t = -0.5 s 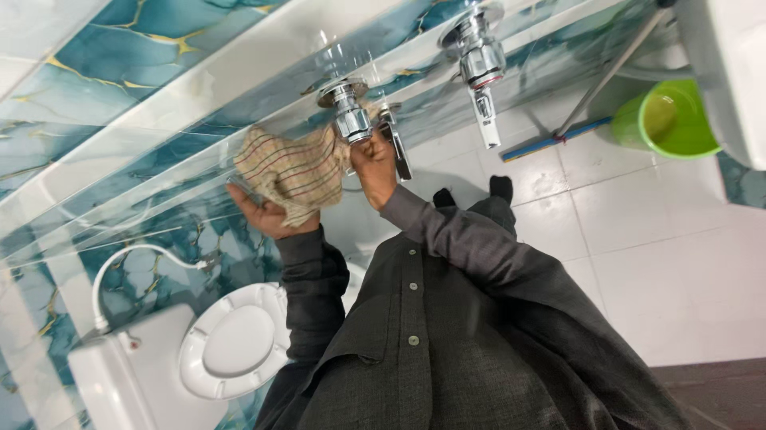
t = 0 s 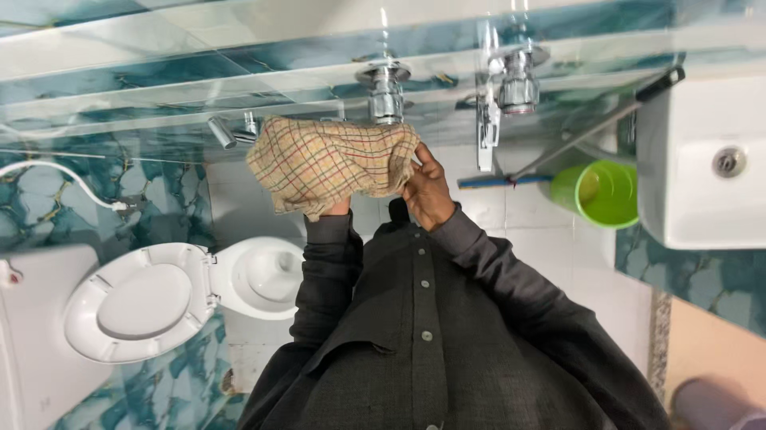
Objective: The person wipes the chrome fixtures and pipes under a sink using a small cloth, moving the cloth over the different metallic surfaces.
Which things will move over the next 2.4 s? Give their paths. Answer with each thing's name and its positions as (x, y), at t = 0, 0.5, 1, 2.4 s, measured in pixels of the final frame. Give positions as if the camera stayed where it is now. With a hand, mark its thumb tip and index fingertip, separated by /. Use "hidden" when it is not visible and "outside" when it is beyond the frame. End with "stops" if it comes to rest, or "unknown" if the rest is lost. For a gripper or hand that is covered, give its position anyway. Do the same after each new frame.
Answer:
beige checkered cloth: (332, 162) (355, 111) (353, 107) (418, 102)
left hand: (348, 164)/(333, 143) (343, 109)/(339, 104) (350, 107)/(351, 99) (404, 112)/(409, 111)
right hand: (402, 167)/(401, 134) (402, 169)/(389, 159) (419, 164)/(407, 159) (440, 163)/(432, 161)

